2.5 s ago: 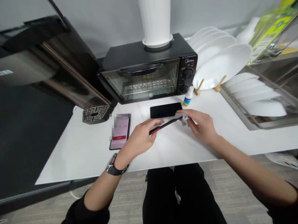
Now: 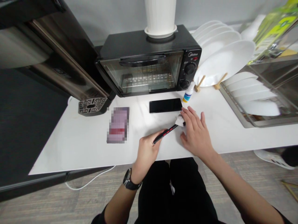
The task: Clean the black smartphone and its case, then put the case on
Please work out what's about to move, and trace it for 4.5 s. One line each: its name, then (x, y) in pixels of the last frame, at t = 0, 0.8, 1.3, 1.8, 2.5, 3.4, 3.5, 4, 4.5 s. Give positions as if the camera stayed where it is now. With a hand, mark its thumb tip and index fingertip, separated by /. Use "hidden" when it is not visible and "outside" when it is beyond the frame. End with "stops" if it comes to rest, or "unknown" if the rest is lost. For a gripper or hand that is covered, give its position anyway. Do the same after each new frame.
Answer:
black translucent phone case: (170, 129) (171, 130) (171, 130) (174, 128) (176, 129) (176, 128) (176, 128) (174, 130) (176, 126)
white cleaning wipe: (180, 121) (176, 124) (178, 123) (152, 142) (151, 142) (167, 132) (168, 131) (183, 129) (160, 133)
left hand: (162, 136)/(167, 131) (162, 136)/(167, 132) (162, 136)/(167, 133) (158, 140)/(162, 144) (158, 138)/(164, 142) (158, 137)/(164, 141) (160, 137)/(166, 137) (163, 136)/(170, 132) (158, 137)/(163, 141)
right hand: (184, 133)/(179, 113) (181, 136)/(174, 116) (183, 134)/(175, 116) (164, 150)/(151, 134) (157, 150)/(150, 136) (166, 149)/(155, 134) (172, 144)/(161, 130) (181, 139)/(181, 118) (164, 151)/(151, 135)

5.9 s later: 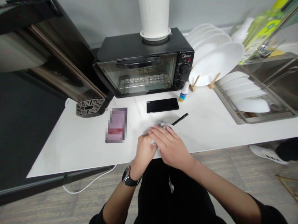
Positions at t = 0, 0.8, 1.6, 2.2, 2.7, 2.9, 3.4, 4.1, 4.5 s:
black translucent phone case: (175, 123) (174, 122) (174, 123) (160, 125) (181, 121) (190, 115) (183, 116) (175, 117) (176, 128)
white cleaning wipe: (161, 129) (162, 129) (162, 129) (179, 130) (184, 113) (170, 124) (164, 132) (189, 116) (195, 124)
left hand: (155, 137)/(160, 138) (158, 134)/(161, 136) (156, 136)/(161, 137) (157, 126)/(151, 125) (172, 126)/(174, 123) (166, 124)/(170, 126) unknown
right hand: (162, 145)/(150, 132) (161, 145)/(147, 133) (158, 148)/(148, 133) (182, 126)/(174, 117) (199, 114)/(183, 106) (172, 125)/(160, 114) (173, 129)/(157, 116) (196, 113)/(186, 102) (197, 111)/(199, 124)

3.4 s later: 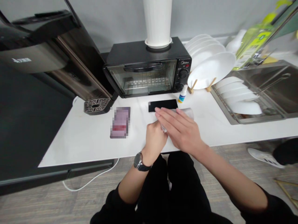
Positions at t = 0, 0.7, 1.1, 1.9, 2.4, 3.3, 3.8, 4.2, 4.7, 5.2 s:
black translucent phone case: (181, 115) (173, 115) (175, 127) stops
white cleaning wipe: (163, 127) (185, 115) (192, 124) (176, 120) (174, 122) (164, 125) (186, 118) (168, 128) (173, 123) (173, 126)
right hand: (171, 125)/(158, 113) (192, 112)/(183, 103) (193, 111)/(195, 124) (164, 142)/(166, 125) (165, 143)/(164, 126) (162, 143)/(160, 126) (177, 134)/(179, 118) (167, 146)/(162, 131) (169, 138)/(167, 125) (171, 136)/(170, 123)

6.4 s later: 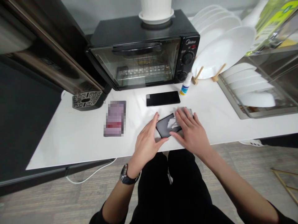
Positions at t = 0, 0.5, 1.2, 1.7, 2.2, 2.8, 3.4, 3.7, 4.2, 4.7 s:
black translucent phone case: (174, 124) (177, 123) (176, 125) (174, 123) (175, 135) (171, 126) (170, 127) (172, 127) (171, 127) (173, 126)
white cleaning wipe: (176, 121) (172, 120) (190, 121) (210, 115) (181, 116) (186, 108) (177, 120) (166, 127) (185, 115) (164, 126)
left hand: (168, 138)/(158, 112) (166, 137)/(155, 111) (169, 137)/(168, 128) (167, 124)/(168, 124) (175, 128)/(175, 131) (159, 130)/(161, 120) (163, 142)/(156, 120) (163, 143)/(156, 120) (165, 141)/(157, 119) (165, 141)/(158, 120)
right hand: (170, 134)/(174, 113) (164, 138)/(165, 120) (194, 126)/(186, 119) (207, 130)/(205, 107) (182, 119)/(177, 114) (190, 112)/(188, 110) (167, 139)/(164, 128) (165, 144)/(160, 132) (172, 133)/(169, 122) (166, 141)/(162, 128)

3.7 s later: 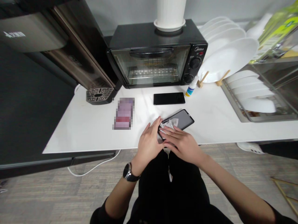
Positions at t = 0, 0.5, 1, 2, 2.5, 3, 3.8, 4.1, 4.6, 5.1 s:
black translucent phone case: (176, 125) (175, 125) (177, 124) (174, 123) (176, 123) (176, 122) (179, 121) (177, 112) (169, 106) (169, 106)
black smartphone with gray back: (169, 98) (169, 98) (169, 98) (169, 98) (169, 98) (169, 98) (171, 97) (165, 113) (166, 131) (171, 126)
white cleaning wipe: (170, 124) (189, 115) (169, 124) (182, 113) (170, 125) (180, 116) (181, 118) (178, 112) (186, 119) (195, 119)
left hand: (167, 139)/(162, 117) (169, 138)/(163, 117) (168, 137)/(164, 117) (169, 136)/(164, 117) (169, 136)/(164, 118) (169, 136)/(165, 116) (162, 103)/(165, 99) (159, 121)/(158, 123) (163, 133)/(158, 137) (167, 127)/(168, 117)
right hand: (169, 140)/(164, 129) (176, 130)/(173, 120) (170, 137)/(167, 125) (171, 137)/(170, 122) (171, 140)/(169, 125) (181, 131)/(175, 123) (182, 129)/(178, 129) (177, 120)/(172, 122) (190, 111)/(187, 110) (203, 111)/(200, 111)

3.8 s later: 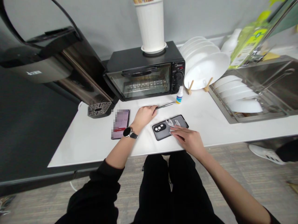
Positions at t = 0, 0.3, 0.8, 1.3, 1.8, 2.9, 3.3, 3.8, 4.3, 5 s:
black translucent phone case: (170, 127) (168, 119) (161, 114) stops
black smartphone with gray back: (162, 106) (155, 121) (158, 138) (164, 132) (167, 135) stops
white cleaning wipe: (173, 124) (170, 119) (175, 125) (185, 124) (182, 111) (152, 114) (158, 113) (177, 128) (155, 134) (174, 130)
left hand: (155, 111)/(157, 108) (151, 129)/(150, 131) (155, 140)/(151, 144) (160, 134)/(160, 124) (160, 135)/(162, 126) (153, 121)/(150, 105) (155, 122)/(152, 106) (156, 140)/(150, 118) (155, 146)/(147, 121) (156, 146)/(148, 121)
right hand: (174, 134)/(170, 135) (169, 127)/(165, 128) (177, 118)/(176, 117) (190, 116)/(189, 116) (191, 100)/(187, 96) (154, 123)/(149, 118) (159, 120)/(156, 115) (182, 126)/(174, 121) (153, 151)/(151, 137) (173, 146)/(171, 129)

